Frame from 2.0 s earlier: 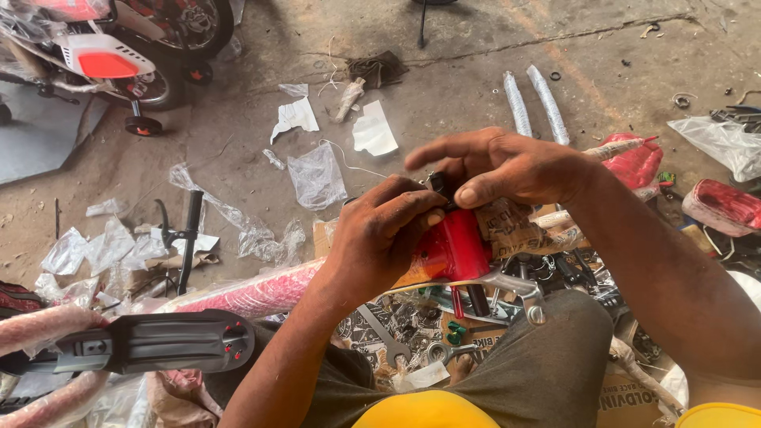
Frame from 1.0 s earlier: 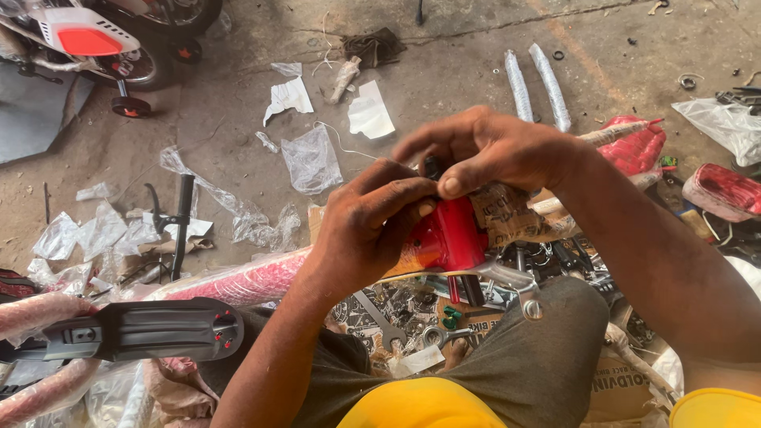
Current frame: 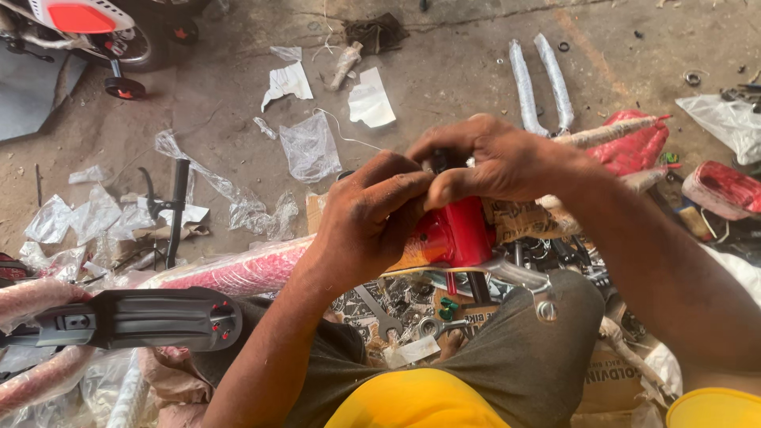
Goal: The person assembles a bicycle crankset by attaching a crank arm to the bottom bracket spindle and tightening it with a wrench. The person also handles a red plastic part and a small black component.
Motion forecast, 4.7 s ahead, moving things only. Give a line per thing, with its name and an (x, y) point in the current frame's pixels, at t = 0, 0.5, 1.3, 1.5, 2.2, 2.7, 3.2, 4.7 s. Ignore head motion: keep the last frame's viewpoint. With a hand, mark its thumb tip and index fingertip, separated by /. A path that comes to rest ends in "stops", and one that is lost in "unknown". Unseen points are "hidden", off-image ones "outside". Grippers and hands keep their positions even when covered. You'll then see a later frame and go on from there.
left hand: (433, 202)/(441, 179) (439, 199)/(452, 179) (439, 200)/(446, 177) (439, 202)/(447, 179) (437, 198)/(446, 175) (436, 197)/(443, 174) (437, 198)/(442, 177) (412, 192)/(432, 167)
right hand: (435, 193)/(405, 173) (464, 177)/(411, 159) (447, 191)/(405, 165) (465, 188)/(402, 148) (464, 182)/(408, 154) (458, 118)/(404, 144) (443, 122)/(414, 142) (452, 133)/(414, 147)

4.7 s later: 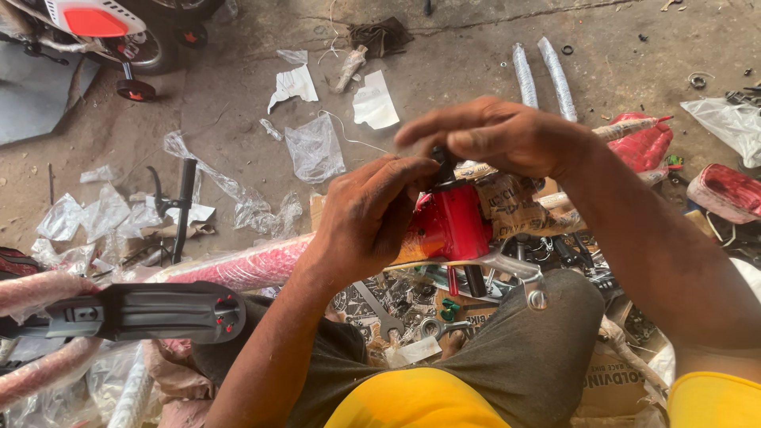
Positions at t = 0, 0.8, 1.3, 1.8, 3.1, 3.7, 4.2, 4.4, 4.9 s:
red bicycle frame in plastic wrap: (276, 262) (275, 260) (251, 242) (229, 217) (223, 147) stops
black bottom bracket lock ring: (447, 184) (444, 186) (403, 149) hidden hidden hidden hidden hidden hidden
red-handled slip-joint pliers: hidden hidden hidden (432, 244) (432, 244) (427, 238) (421, 237) (422, 236) (406, 246)
metal hammer: hidden hidden (520, 249) (520, 249) (516, 252) (460, 226) (482, 226) stops
left hand: (411, 189)/(431, 164) (407, 186)/(426, 162) (374, 144)/(385, 144) (328, 136)/(330, 144) (431, 247)/(431, 238) (408, 233)/(405, 225) (398, 236)/(398, 233) (403, 242)/(403, 240) (387, 230)/(382, 220)
right hand: (452, 132)/(415, 146) (459, 184)/(408, 164) (409, 145)/(394, 131) (544, 163)/(529, 152) (510, 263)/(520, 263) (458, 240)/(464, 228) (481, 255)/(488, 247) (444, 241)/(446, 236) (427, 248)/(423, 244)

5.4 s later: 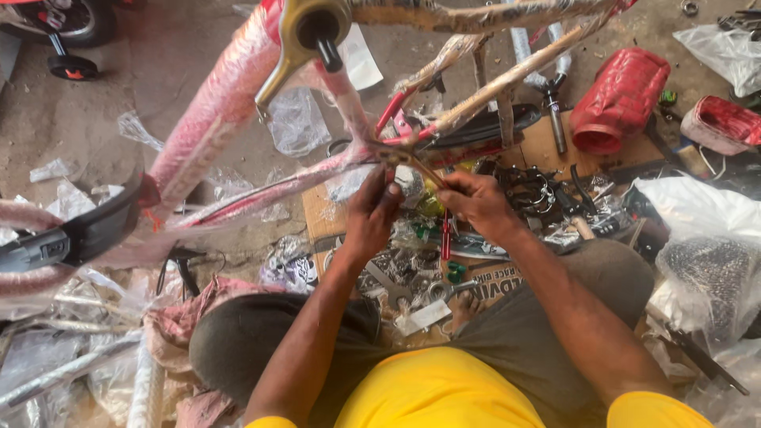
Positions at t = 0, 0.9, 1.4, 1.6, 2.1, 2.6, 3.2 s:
red bicycle frame in plastic wrap: (226, 95) (226, 95) (226, 95) (184, 133) (228, 197) (229, 225) (230, 223)
black bottom bracket lock ring: hidden hidden hidden hidden (396, 44) (430, 93) (422, 85)
red-handled slip-joint pliers: (419, 169) (391, 190) (486, 187) (539, 136) outside outside outside
left hand: (391, 188)/(391, 166) (324, 135)/(366, 149) (373, 146)/(386, 134) outside (372, 46)/(387, 72) (408, 79)/(411, 76) (407, 72)/(411, 80)
right hand: (442, 197)/(435, 193) (442, 203)/(436, 163) (591, 181)/(538, 177) (716, 100)/(675, 77) outside outside outside

